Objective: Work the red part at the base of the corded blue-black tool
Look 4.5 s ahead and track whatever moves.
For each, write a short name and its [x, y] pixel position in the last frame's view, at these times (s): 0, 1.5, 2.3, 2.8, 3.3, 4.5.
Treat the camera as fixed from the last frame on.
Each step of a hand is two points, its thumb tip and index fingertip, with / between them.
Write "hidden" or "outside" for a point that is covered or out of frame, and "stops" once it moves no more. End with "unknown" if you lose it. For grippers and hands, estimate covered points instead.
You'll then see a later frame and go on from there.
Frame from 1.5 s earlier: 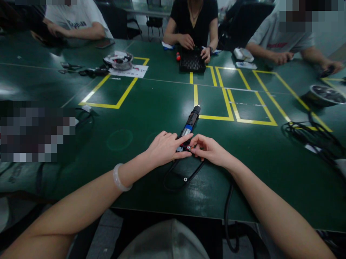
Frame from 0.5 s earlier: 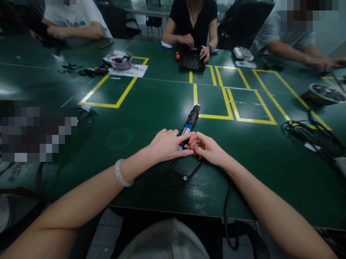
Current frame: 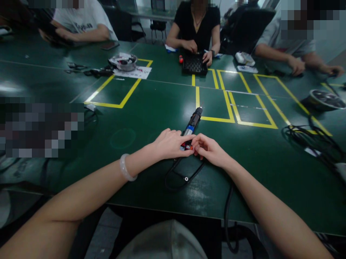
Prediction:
corded blue-black electric screwdriver: [189, 132] [114, 99] [153, 116] [184, 129] stops
left hand: [193, 151]/[192, 138] [127, 109]/[120, 99] [160, 126]/[158, 120] [189, 146]/[188, 136] [192, 151]/[191, 135] [190, 152]/[191, 135]
right hand: [195, 150]/[193, 147] [197, 142]/[195, 142] [199, 140]/[195, 140] [193, 147]/[188, 143] [193, 148]/[191, 146] [192, 148]/[193, 146]

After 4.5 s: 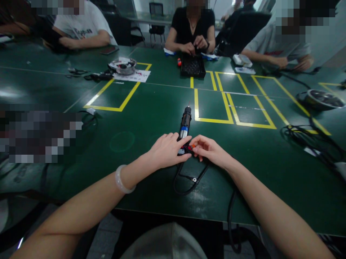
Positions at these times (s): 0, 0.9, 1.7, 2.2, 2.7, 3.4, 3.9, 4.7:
corded blue-black electric screwdriver: [184, 132] [184, 132] [184, 131] [167, 126] [120, 104] [111, 100] [133, 111] [186, 133]
left hand: [190, 154]/[190, 137] [189, 154]/[190, 136] [191, 149]/[187, 139] [174, 140]/[172, 130] [129, 114]/[124, 106] [123, 110]/[117, 100] [142, 118]/[139, 112] [190, 152]/[190, 140]
right hand: [191, 150]/[192, 147] [193, 152]/[192, 149] [195, 153]/[190, 146] [202, 142]/[200, 134] [201, 141]/[198, 134] [199, 142]/[197, 136] [200, 140]/[197, 135] [191, 152]/[188, 150]

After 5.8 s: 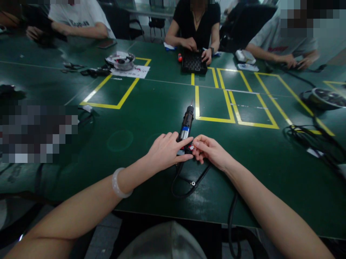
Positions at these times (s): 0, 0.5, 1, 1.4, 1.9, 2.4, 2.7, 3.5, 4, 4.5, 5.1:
corded blue-black electric screwdriver: [185, 132] [185, 132] [185, 132] [185, 133] [185, 132] [185, 132] [184, 132] [121, 104] [110, 95] [120, 102] [173, 126]
left hand: [191, 156]/[191, 138] [190, 156]/[191, 138] [190, 155]/[191, 138] [190, 155]/[191, 138] [191, 156]/[191, 138] [192, 155]/[189, 140] [190, 150]/[188, 140] [130, 113]/[126, 106] [122, 104]/[115, 96] [131, 110]/[126, 106] [179, 140]/[177, 134]
right hand: [193, 142]/[194, 146] [193, 147]/[192, 147] [191, 151]/[192, 150] [190, 151]/[192, 149] [190, 151]/[192, 148] [193, 150]/[191, 146] [194, 150]/[191, 145] [198, 143]/[194, 143] [198, 144]/[194, 144] [197, 143]/[193, 143] [193, 149]/[188, 145]

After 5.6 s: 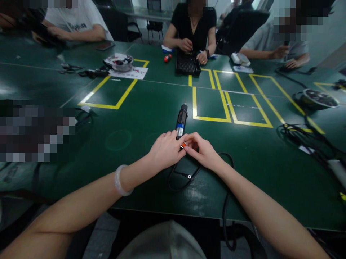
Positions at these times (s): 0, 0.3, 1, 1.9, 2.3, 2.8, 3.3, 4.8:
corded blue-black electric screwdriver: [180, 129] [180, 129] [180, 129] [179, 129] [180, 129] [180, 129] [179, 129] [112, 97]
left hand: [185, 147]/[185, 137] [185, 148]/[185, 134] [185, 151]/[186, 132] [185, 151]/[186, 133] [185, 150]/[186, 133] [187, 148]/[186, 135] [185, 146]/[185, 133] [126, 107]/[117, 98]
right hand: [185, 149]/[185, 143] [186, 147]/[182, 144] [189, 139]/[191, 144] [186, 147]/[187, 143] [187, 147]/[187, 145] [191, 149]/[185, 143] [193, 147]/[187, 141] [197, 140]/[193, 134]

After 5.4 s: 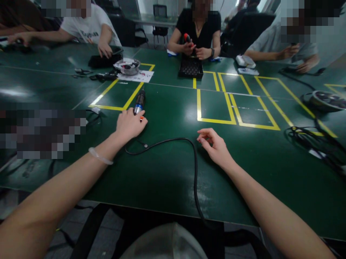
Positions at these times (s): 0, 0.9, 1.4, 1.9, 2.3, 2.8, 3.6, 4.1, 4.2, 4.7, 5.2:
corded blue-black electric screwdriver: [138, 109] [192, 132] stops
left hand: [146, 118]/[144, 111] [195, 148]/[194, 131] [193, 156]/[193, 133] [182, 144]/[191, 133] [177, 147]/[192, 135] [178, 147]/[191, 136] [179, 147]/[191, 135] [179, 147]/[192, 135] [179, 147]/[192, 135] [189, 149]/[193, 134] [196, 151]/[196, 141]
right hand: [202, 139]/[198, 134] [196, 151]/[188, 143] [194, 144]/[197, 146] [196, 147]/[195, 143] [196, 148]/[197, 145] [196, 148]/[197, 147] [194, 150]/[194, 148] [196, 152]/[193, 151] stops

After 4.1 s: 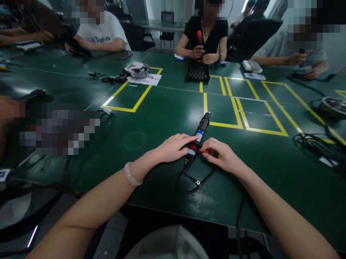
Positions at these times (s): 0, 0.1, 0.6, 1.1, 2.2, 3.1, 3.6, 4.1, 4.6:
corded blue-black electric screwdriver: [200, 135] [199, 135] [199, 135] [199, 135] [144, 104] [135, 100] [154, 112] [190, 134] [195, 137]
left hand: [187, 149]/[199, 138] [187, 149]/[199, 137] [197, 151]/[201, 137] [203, 153]/[203, 144] [148, 115]/[149, 110] [143, 111]/[137, 99] [158, 121]/[154, 111] [194, 148]/[191, 132] [198, 155]/[196, 136]
right hand: [204, 155]/[201, 154] [204, 155]/[201, 154] [203, 155]/[201, 155] [204, 153]/[200, 155] [209, 146]/[205, 144] [207, 148]/[203, 149] [208, 146]/[203, 146] [201, 153]/[194, 143] [199, 156]/[194, 150]

